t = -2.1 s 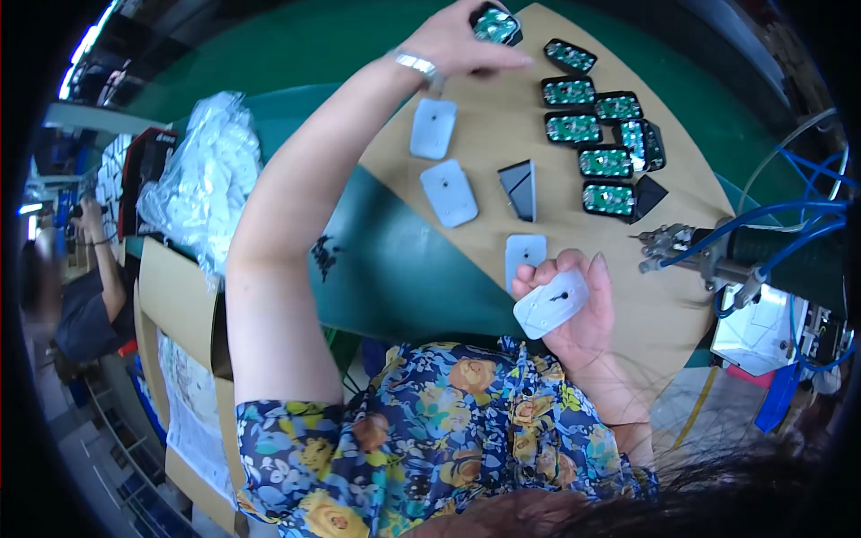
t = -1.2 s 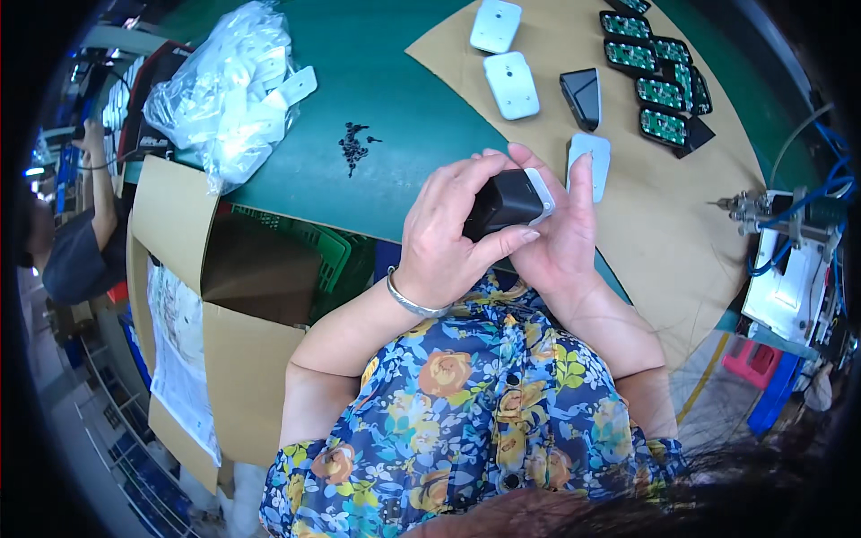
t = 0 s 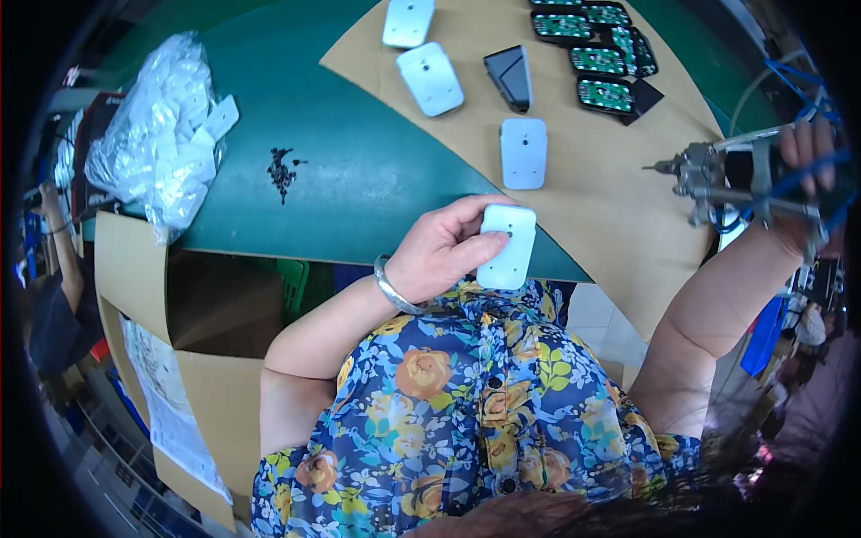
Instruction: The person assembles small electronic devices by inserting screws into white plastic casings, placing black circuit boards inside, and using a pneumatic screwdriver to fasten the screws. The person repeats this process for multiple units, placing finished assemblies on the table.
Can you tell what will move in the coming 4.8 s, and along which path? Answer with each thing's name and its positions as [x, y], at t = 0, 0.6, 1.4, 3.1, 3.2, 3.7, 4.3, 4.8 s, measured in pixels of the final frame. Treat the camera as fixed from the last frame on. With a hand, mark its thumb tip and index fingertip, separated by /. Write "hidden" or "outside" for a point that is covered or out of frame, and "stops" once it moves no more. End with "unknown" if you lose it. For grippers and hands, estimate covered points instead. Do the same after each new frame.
pneumatic screwdriver: [747, 172] [676, 246] [624, 250] [599, 301] [608, 302] [570, 313] [590, 322] [736, 327]
black housing with circuit board: [479, 226] [498, 239] [495, 245] [474, 224] [474, 223] [481, 225] [468, 214] [557, 177]
white plastic base plate: [506, 246] [519, 258] [519, 258] [503, 238] [506, 237] [511, 242] [503, 227] [572, 182]
left hand: [502, 242]/[518, 210] [516, 251]/[526, 227] [516, 251]/[524, 223] [501, 232]/[504, 202] [504, 231]/[509, 202] [512, 239]/[510, 201] [495, 230]/[479, 187] [560, 195]/[547, 147]

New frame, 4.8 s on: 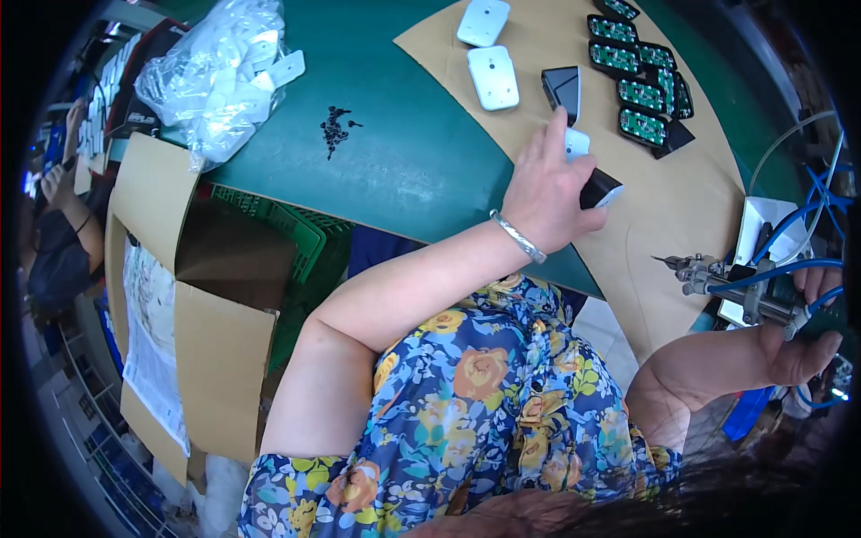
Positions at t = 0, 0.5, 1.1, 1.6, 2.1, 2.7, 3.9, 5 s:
pneumatic screwdriver: [753, 285] [753, 175] stops
black housing with circuit board: [597, 188] [447, 186] [148, 310] [148, 310] [148, 310] [148, 310] hidden hidden
white plastic base plate: [609, 198] [492, 197] [153, 303] [153, 303] [153, 303] [153, 303] hidden hidden
assembled black and white device: [574, 145] [434, 134] [148, 283] [148, 283] [148, 283] [148, 283] [148, 283] hidden
white plastic base plate: [284, 70] [284, 70] [284, 70] [311, 72] [293, 114] [348, 158] [432, 173] [540, 185]
small black plastic insert: hidden hidden hidden hidden [365, 129] [398, 127] [450, 172] [545, 186]
left hand: [595, 209]/[592, 163] [493, 210]/[477, 142] [198, 168]/[188, 145] [304, 77]/[296, 60] [296, 115]/[287, 105] [347, 164]/[349, 139] [433, 186]/[439, 151] [530, 191]/[531, 152]

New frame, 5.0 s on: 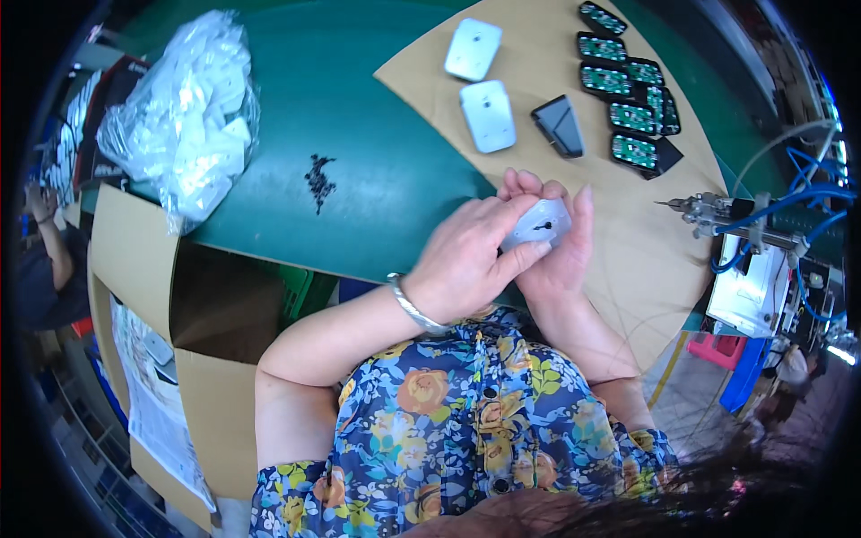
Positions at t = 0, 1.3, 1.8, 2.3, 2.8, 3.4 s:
pneumatic screwdriver: [753, 215] [753, 215] [753, 215] [753, 215] [685, 258] [672, 298]
white plastic base plate: [538, 226] [512, 230] [504, 245] [494, 262] [510, 270] [537, 281]
black housing with circuit board: [605, 81] [486, 234] [482, 244] [478, 244] [489, 257] [516, 265]
left hand: [530, 236]/[529, 195] [491, 260]/[471, 190] [494, 276]/[471, 204] [496, 279]/[495, 212] [508, 278]/[508, 240] [533, 290]/[534, 246]
right hand: [598, 191]/[554, 197] [570, 194]/[478, 171] [567, 206]/[481, 178] [730, 324]/[716, 266] unknown

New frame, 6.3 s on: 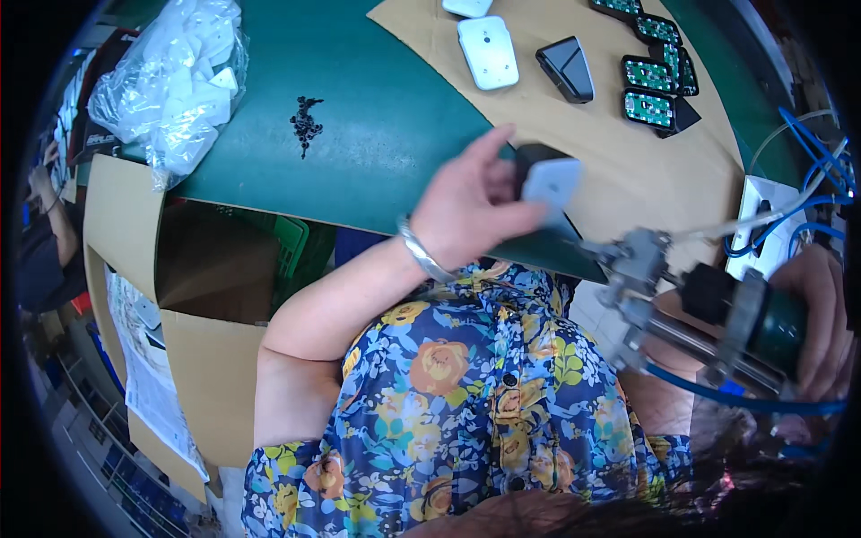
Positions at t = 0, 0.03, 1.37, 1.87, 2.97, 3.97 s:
pneumatic screwdriver: [710, 293] [722, 305] hidden [728, 306] [801, 199] [801, 199]
white plastic base plate: [552, 191] [528, 173] [561, 230] [534, 101] [174, 336] hidden
black housing with circuit board: [531, 168] [505, 150] [536, 211] [507, 81] hidden hidden
white plastic base plate: hidden hidden hidden hidden [258, 88] [419, 151]
small black plastic insert: hidden hidden hidden hidden [351, 99] [473, 162]
left hand: [534, 205]/[518, 144] [520, 192]/[502, 133] [560, 244]/[555, 189] [510, 124]/[479, 56] [152, 314]/[125, 318] [404, 139]/[397, 109]

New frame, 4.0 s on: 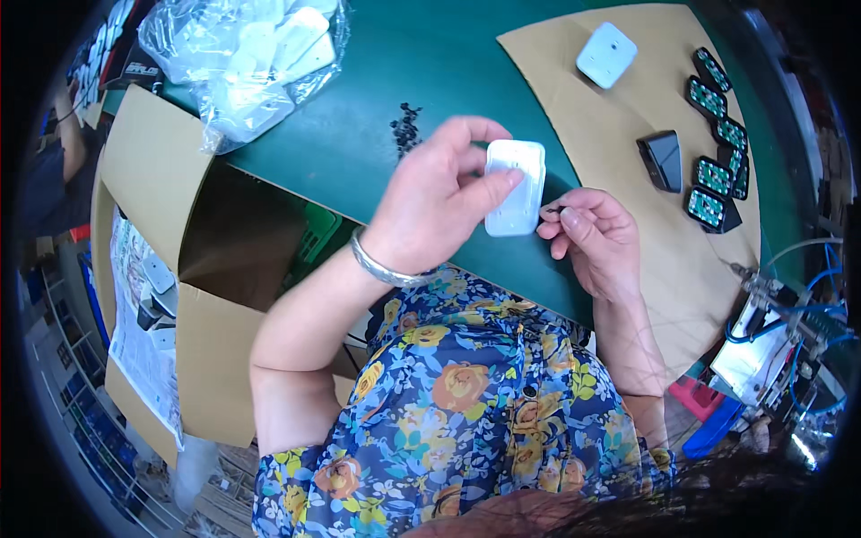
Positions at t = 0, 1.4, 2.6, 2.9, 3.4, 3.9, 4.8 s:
black housing with circuit board: [706, 97] [706, 97] [710, 89] [715, 97] [600, 210] [588, 250] [586, 246]
white plastic base plate: [514, 187] [537, 249] [638, 246] [642, 268] [593, 242] [588, 260] [588, 254]
small black plastic insert: [556, 210] [545, 245] [651, 246] [654, 268] [605, 242] hidden hidden
left hand: [507, 173]/[502, 136] [529, 255]/[546, 223] [695, 104]/[695, 67] [693, 115]/[687, 71] [574, 212]/[575, 144] [572, 279]/[598, 230] [569, 262]/[604, 212]
right hand: [569, 211]/[559, 195] [566, 261]/[565, 248] [698, 233]/[680, 235] [700, 248]/[680, 251] [669, 226]/[630, 199] [659, 221]/[596, 178] [694, 313]/[667, 236]

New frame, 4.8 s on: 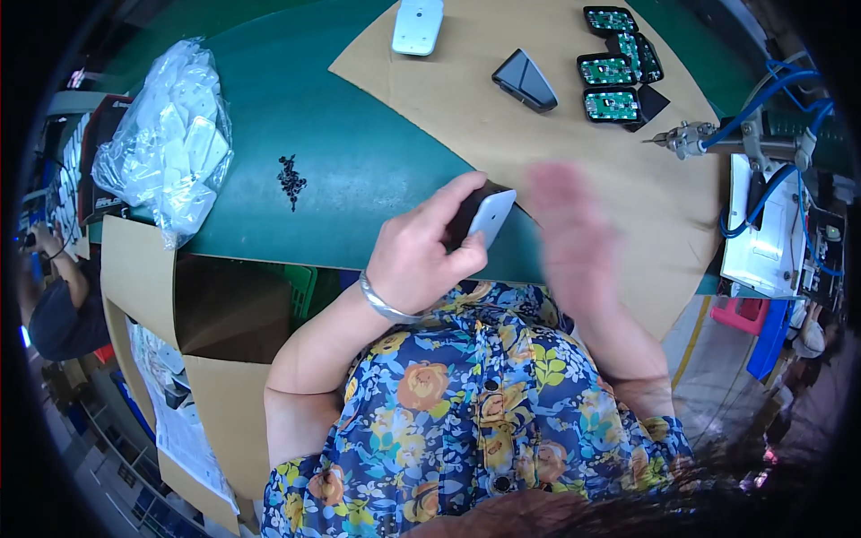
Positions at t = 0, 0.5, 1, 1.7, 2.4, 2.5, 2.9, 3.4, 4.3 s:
pneumatic screwdriver: [767, 145] [737, 186] [681, 244] [679, 235] [673, 278] [673, 279] [671, 280] [670, 278] [683, 268]
black housing with circuit board: [471, 213] [484, 229] [500, 233] [471, 222] [494, 216] [493, 216] [495, 218] [495, 218] [476, 221]
white plastic base plate: [491, 221] [513, 245] [531, 251] [504, 232] [529, 232] [530, 230] [530, 234] [529, 235] [512, 231]
left hand: [477, 236]/[483, 173] [499, 246]/[513, 207] [520, 255]/[534, 213] [496, 243]/[505, 196] [516, 232]/[517, 193] [517, 232]/[519, 192] [520, 238]/[525, 195] [519, 241]/[522, 196] [501, 232]/[495, 194]

